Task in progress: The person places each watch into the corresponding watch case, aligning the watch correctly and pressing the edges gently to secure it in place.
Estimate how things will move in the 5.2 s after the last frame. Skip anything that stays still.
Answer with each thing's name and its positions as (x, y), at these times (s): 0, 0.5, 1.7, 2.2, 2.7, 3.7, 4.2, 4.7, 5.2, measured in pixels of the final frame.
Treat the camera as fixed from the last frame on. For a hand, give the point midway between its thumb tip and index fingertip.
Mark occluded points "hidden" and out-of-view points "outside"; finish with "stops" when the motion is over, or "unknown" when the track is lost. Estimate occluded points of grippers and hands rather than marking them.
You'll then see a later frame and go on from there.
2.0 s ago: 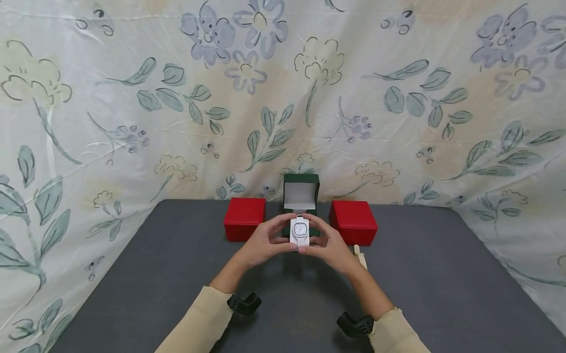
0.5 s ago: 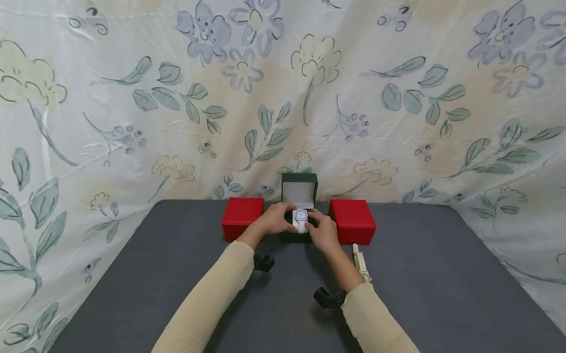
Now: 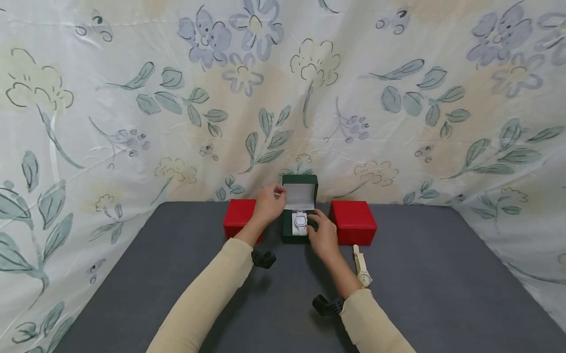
left hand: (289, 194) (289, 174) (294, 210) (291, 215) (308, 203) (346, 220) (344, 209) (343, 202) (358, 220)
right hand: (310, 221) (315, 220) (318, 212) (316, 216) (346, 202) (372, 227) stops

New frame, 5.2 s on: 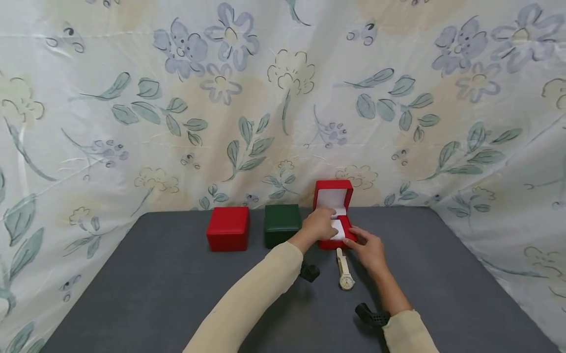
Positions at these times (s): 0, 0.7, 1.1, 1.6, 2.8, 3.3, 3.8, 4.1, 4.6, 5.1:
white watch cushion: (337, 229) (339, 229) (331, 215) (290, 238) (295, 253) (301, 269) (299, 279) (297, 276) (292, 260) (288, 252)
cream and gold watch: (346, 279) (346, 279) (346, 279) (346, 279) (345, 280) (339, 262) (322, 268) (318, 267) (311, 247) (300, 242)
left hand: (339, 224) (342, 231) (335, 213) (294, 235) (299, 251) (305, 266) (303, 276) (299, 273) (294, 259) (290, 250)
right hand: (350, 233) (350, 233) (351, 233) (351, 232) (342, 276) (337, 268) (314, 273) (310, 268) (311, 248) (303, 257)

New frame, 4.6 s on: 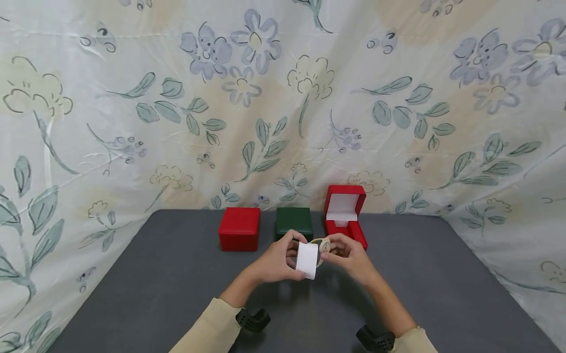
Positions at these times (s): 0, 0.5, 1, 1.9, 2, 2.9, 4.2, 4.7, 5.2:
white watch cushion: (307, 260) (303, 251) (297, 240) (295, 235) (296, 236) (297, 238) (313, 249) (318, 252) (318, 247)
cream and gold watch: (324, 248) (313, 242) (308, 237) (304, 230) (304, 230) (304, 235) (318, 249) (321, 251) (321, 246)
left hand: (309, 259) (305, 250) (297, 238) (293, 232) (294, 232) (298, 235) (311, 248) (316, 251) (316, 248)
right hand: (325, 249) (317, 257) (317, 253) (313, 246) (312, 246) (313, 243) (316, 248) (320, 247) (322, 238)

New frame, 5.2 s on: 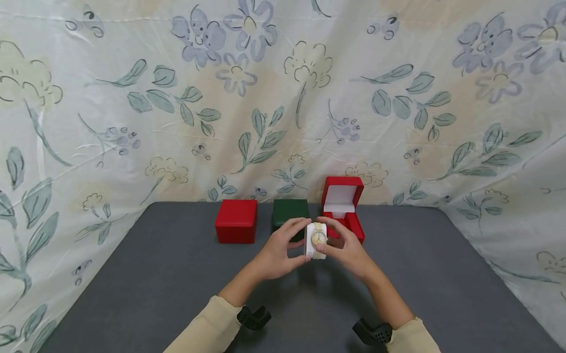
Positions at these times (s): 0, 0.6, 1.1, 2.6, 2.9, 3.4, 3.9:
white watch cushion: (316, 240) (334, 225) (347, 220) (345, 227) (345, 227) (345, 227) hidden
cream and gold watch: (318, 239) (337, 221) (349, 217) (346, 223) (346, 223) (346, 223) hidden
left hand: (313, 241) (334, 223) (346, 220) (336, 208) (330, 180) (338, 186) (346, 232)
right hand: (320, 232) (348, 219) (358, 221) (360, 222) (364, 228) (368, 226) (367, 221)

